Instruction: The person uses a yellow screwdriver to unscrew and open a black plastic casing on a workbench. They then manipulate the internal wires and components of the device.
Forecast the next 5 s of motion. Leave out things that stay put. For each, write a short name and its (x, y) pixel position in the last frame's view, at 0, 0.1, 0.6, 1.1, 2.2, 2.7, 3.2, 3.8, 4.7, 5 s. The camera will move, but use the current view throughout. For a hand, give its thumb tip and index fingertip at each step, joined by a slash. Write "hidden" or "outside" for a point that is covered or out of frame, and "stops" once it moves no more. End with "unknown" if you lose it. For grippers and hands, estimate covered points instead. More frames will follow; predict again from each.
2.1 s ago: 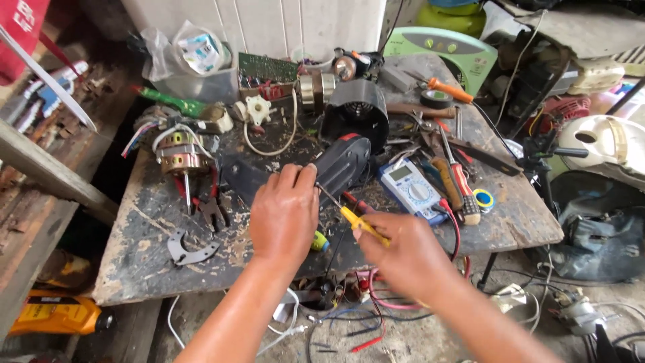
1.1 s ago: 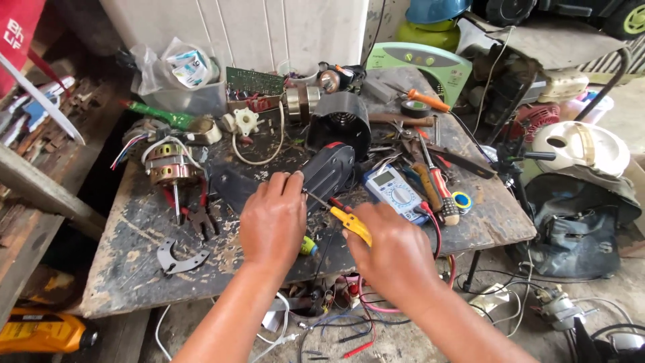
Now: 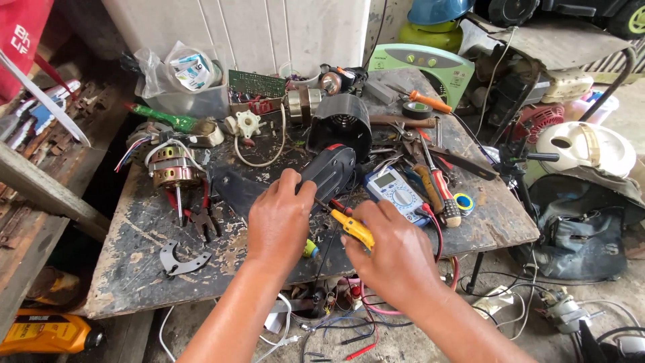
yellow screwdriver: (347, 222) (350, 221) (348, 221) (358, 225) (347, 235) (347, 235) (343, 236) stops
black plastic casing with red tip: (302, 189) (302, 188) (303, 189) (304, 187) (288, 198) (288, 198) (294, 195) stops
left hand: (293, 202)/(305, 196) (293, 203)/(306, 194) (293, 206)/(306, 195) (299, 197)/(307, 193) (217, 251)/(224, 242) (228, 216)/(230, 207) (290, 206)/(286, 183) stops
right hand: (353, 239)/(358, 222) (352, 235)/(362, 228) (355, 237)/(360, 225) (373, 243)/(376, 225) (356, 250)/(364, 240) (351, 245)/(359, 244) (350, 250)/(345, 251) (353, 248)/(356, 243) (348, 253)/(351, 251) (359, 251)/(354, 240)

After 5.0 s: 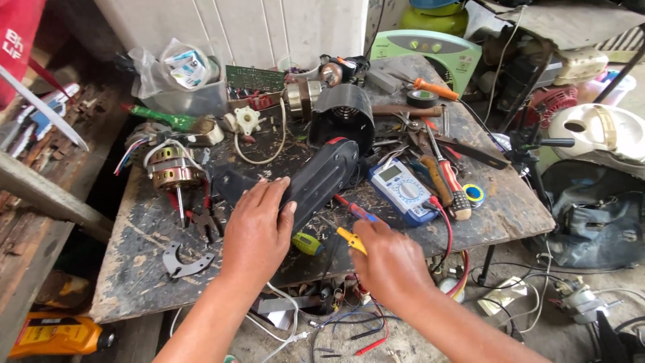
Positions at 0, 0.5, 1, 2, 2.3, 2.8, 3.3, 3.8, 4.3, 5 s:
yellow screwdriver: (348, 237) (352, 237) (352, 238) (352, 238) (352, 239) (346, 234) (357, 234) (365, 239) (368, 223) (373, 198)
left hand: (294, 205)/(288, 180) (316, 222)/(327, 206) (327, 208)/(322, 216) (323, 211)/(320, 215) (324, 206)/(321, 207) (322, 212)/(319, 216) (322, 207)/(322, 202) (319, 206)/(318, 196) (238, 228)/(231, 226) (197, 218)/(199, 219)
right hand: (365, 248)/(360, 237) (363, 248)/(363, 240) (364, 251)/(363, 238) (359, 254)/(369, 253) (358, 255)/(364, 241) (366, 256)/(360, 244) (393, 253)/(369, 237) (385, 256)/(375, 238) (373, 243)/(372, 223) (381, 224)/(382, 207)

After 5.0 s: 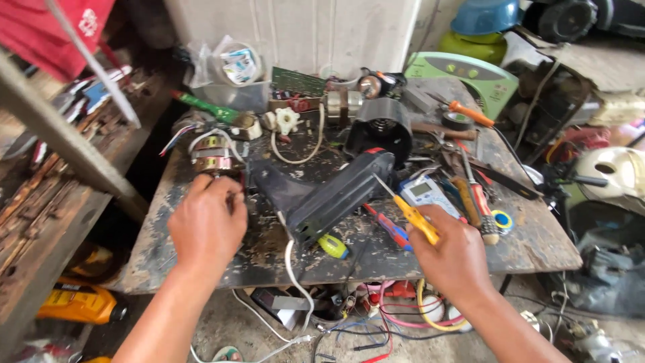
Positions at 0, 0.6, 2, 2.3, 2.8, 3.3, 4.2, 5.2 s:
yellow screwdriver: (407, 210) (414, 200) (417, 203) (411, 199) (410, 202) (416, 206) (425, 200) (431, 205)
left hand: (238, 205)/(240, 207) (382, 179)/(385, 149) (376, 183)/(384, 157) (374, 184)/(383, 158) (374, 187)/(384, 158) (374, 183)/(382, 157) (368, 193)/(386, 178) (365, 194)/(380, 175)
right hand: (413, 235)/(415, 219) (420, 217)/(418, 199) (425, 216)/(421, 201) (421, 218)/(414, 212) (434, 228)/(419, 209) (423, 224)/(429, 216) (447, 208)/(446, 216) (436, 222)/(442, 215)

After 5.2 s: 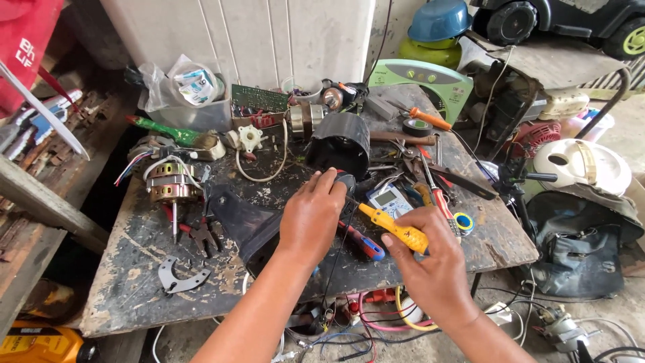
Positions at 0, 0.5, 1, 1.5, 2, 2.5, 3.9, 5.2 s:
yellow screwdriver: (383, 219) (379, 219) (384, 222) (391, 228) (388, 247) (381, 248) (377, 243) (369, 234)
left hand: (326, 209)/(338, 189) (330, 205)/(340, 186) (329, 206)/(340, 188) (324, 204)/(340, 187) (230, 228)/(233, 222) (173, 272)/(188, 268) (364, 253)/(343, 224) (306, 223)/(289, 196)
right hand: (388, 235)/(393, 227) (396, 228)/(399, 225) (388, 237)/(398, 224) (411, 251)/(399, 241) (406, 263)/(396, 249) (391, 263)/(386, 243) (386, 256)/(380, 240) (382, 245)/(381, 240)

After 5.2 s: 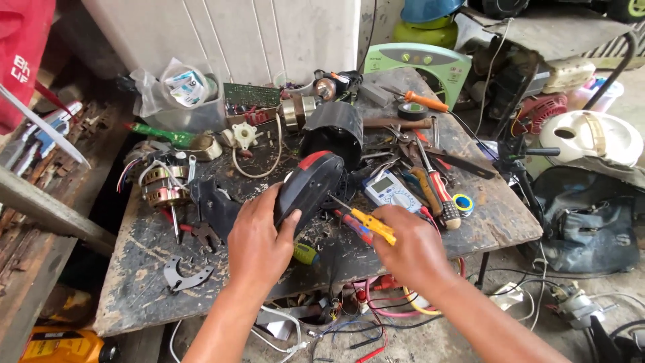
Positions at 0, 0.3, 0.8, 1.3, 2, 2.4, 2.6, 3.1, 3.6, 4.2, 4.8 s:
yellow screwdriver: (364, 219) (362, 214) (360, 211) (362, 215) (365, 214) (364, 213) (358, 221) (359, 218) (364, 221) (365, 214) (354, 195)
black plastic casing with red tip: (285, 204) (284, 202) (282, 202) (272, 203) (277, 204) (278, 202) stops
left hand: (298, 211)/(280, 186) (290, 216)/(274, 189) (287, 216)/(270, 188) (283, 218)/(268, 193) (285, 220)/(269, 194) stops
right hand: (377, 229)/(376, 224) (372, 236)/(370, 225) (374, 227)/(376, 223) (363, 227)/(372, 210) (367, 230)/(370, 220) (377, 229)/(373, 220) (364, 233)/(368, 225) (363, 234)/(368, 225) (371, 235)/(382, 218) (367, 227)/(381, 214) (334, 202)/(333, 201)

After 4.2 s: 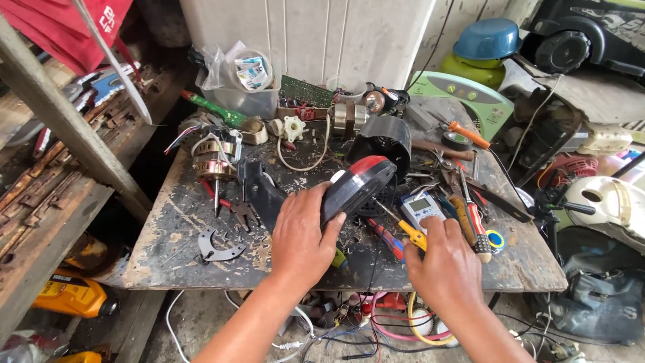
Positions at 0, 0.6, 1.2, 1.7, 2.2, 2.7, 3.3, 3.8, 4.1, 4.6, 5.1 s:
yellow screwdriver: (408, 229) (404, 208) (394, 208) (439, 203) (218, 227) (356, 179) (424, 215) (426, 216) (425, 215) stops
left hand: (341, 215)/(329, 188) (344, 217)/(330, 190) (339, 218)/(327, 191) (335, 224)/(334, 195) (345, 197)/(344, 180) (340, 218)/(338, 187) (347, 213)/(334, 183) stops
right hand: (408, 242)/(424, 233) (382, 211)/(380, 210) (374, 214)/(370, 211) (397, 198)/(398, 196) (234, 233)/(234, 230) (337, 206)/(332, 176) (428, 229)/(425, 209) (429, 229)/(426, 212) (428, 229)/(423, 215) (430, 229)/(424, 232) (435, 230)/(443, 233)

